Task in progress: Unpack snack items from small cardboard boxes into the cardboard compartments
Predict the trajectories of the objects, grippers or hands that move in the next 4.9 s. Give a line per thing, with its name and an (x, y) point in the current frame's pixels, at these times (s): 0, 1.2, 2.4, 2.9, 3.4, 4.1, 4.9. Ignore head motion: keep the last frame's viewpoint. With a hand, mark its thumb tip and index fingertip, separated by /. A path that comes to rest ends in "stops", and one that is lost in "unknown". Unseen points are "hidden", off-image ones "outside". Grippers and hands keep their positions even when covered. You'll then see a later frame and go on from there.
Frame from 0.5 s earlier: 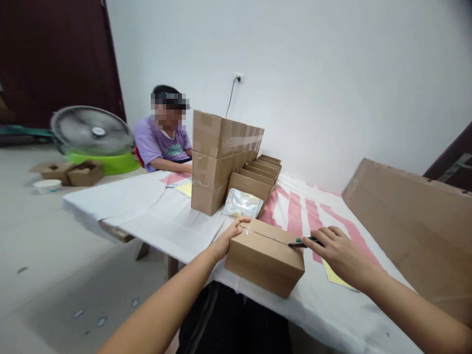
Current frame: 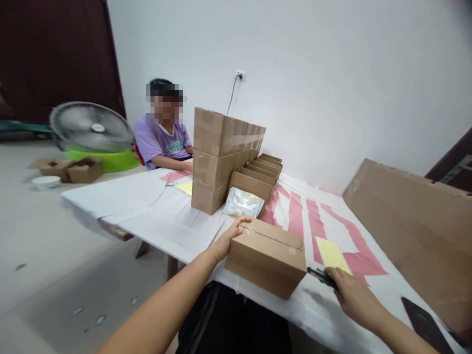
green utility knife: (326, 279) (334, 298) stops
right hand: (341, 289)/(324, 273) (251, 230)/(247, 233) (375, 341)/(376, 341) (359, 338)/(350, 332) (334, 338)/(330, 339) (319, 334)/(316, 335) outside

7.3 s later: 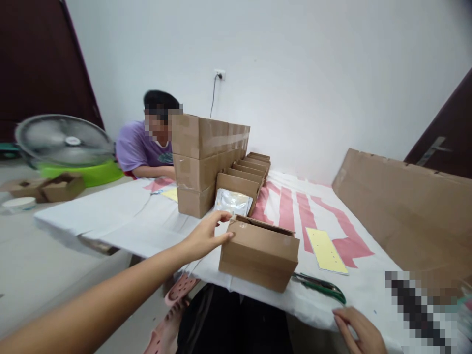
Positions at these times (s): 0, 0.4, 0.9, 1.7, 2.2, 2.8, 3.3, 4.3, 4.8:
small brown cardboard box: (259, 252) (259, 255) (265, 265) (262, 257) (263, 258) (265, 254) (265, 254) (263, 248) (224, 216)
yellow snack box: hidden (265, 243) (265, 243) (265, 243) (263, 244) (281, 222) (279, 182) (298, 301) (238, 248)
left hand: (232, 232)/(233, 218) (232, 244)/(236, 236) unknown

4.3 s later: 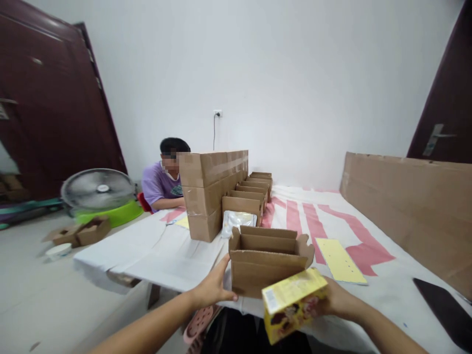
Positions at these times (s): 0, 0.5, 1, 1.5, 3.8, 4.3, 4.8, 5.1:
small brown cardboard box: (268, 262) (230, 235) (232, 231) (235, 227) hidden (241, 222) (243, 218) (243, 218)
yellow snack box: (295, 304) (243, 263) (245, 262) (247, 258) (245, 253) (246, 254) (247, 250) (233, 239)
left hand: (236, 298)/(235, 252) (213, 257)/(200, 240) (220, 259)/(221, 250) (225, 252)/(227, 247) unknown
right hand: (314, 319)/(300, 284) (252, 274)/(258, 263) (254, 274)/(259, 263) (256, 272)/(261, 263) (255, 275)/(258, 264) (257, 273)/(260, 262) (257, 271)/(260, 260) (262, 270)/(265, 258)

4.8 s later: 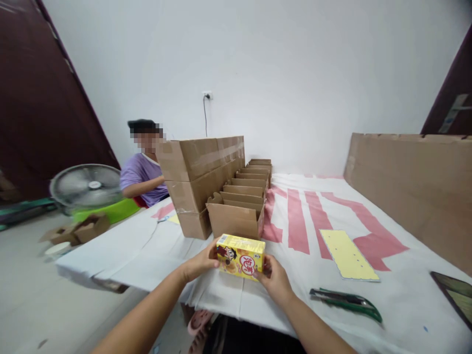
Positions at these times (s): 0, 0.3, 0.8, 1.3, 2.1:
yellow snack box: (240, 257) (224, 241) (227, 240) (231, 235) (233, 234)
left hand: (223, 262)/(233, 240) (216, 246)/(214, 230) (223, 248)/(222, 232) (227, 238)/(226, 225) (230, 242)/(226, 228)

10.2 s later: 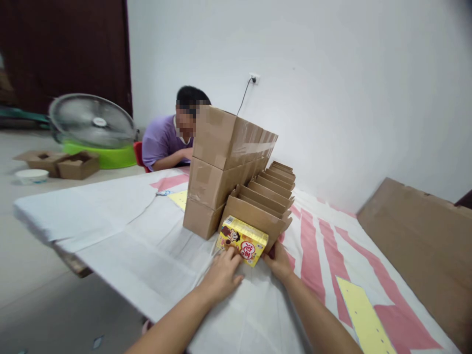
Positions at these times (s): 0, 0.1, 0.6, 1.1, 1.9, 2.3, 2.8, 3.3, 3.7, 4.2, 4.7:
green utility knife: hidden hidden hidden hidden hidden hidden hidden outside outside (347, 291) (260, 275)
taped brown cardboard box: hidden hidden hidden (124, 153) (124, 153) (143, 239) (205, 295) (267, 324) (271, 318) (277, 323) (275, 337)
left hand: (241, 277)/(244, 264) (240, 280)/(243, 266) (237, 275)/(238, 275) (226, 283)/(225, 285) (239, 324)/(251, 323) (241, 332)/(255, 330) (248, 353)/(265, 351) (244, 274)/(249, 270) (244, 271)/(254, 268) (246, 277)/(258, 265) (247, 280)/(262, 266)
right hand: (263, 255)/(267, 240) (264, 256)/(267, 241) (266, 261)/(266, 246) (232, 319)/(232, 290) (190, 286)/(205, 241) (138, 286)/(157, 238) outside/(255, 307) outside/(322, 327) outside (347, 298)/(334, 279) (267, 278)/(248, 270)

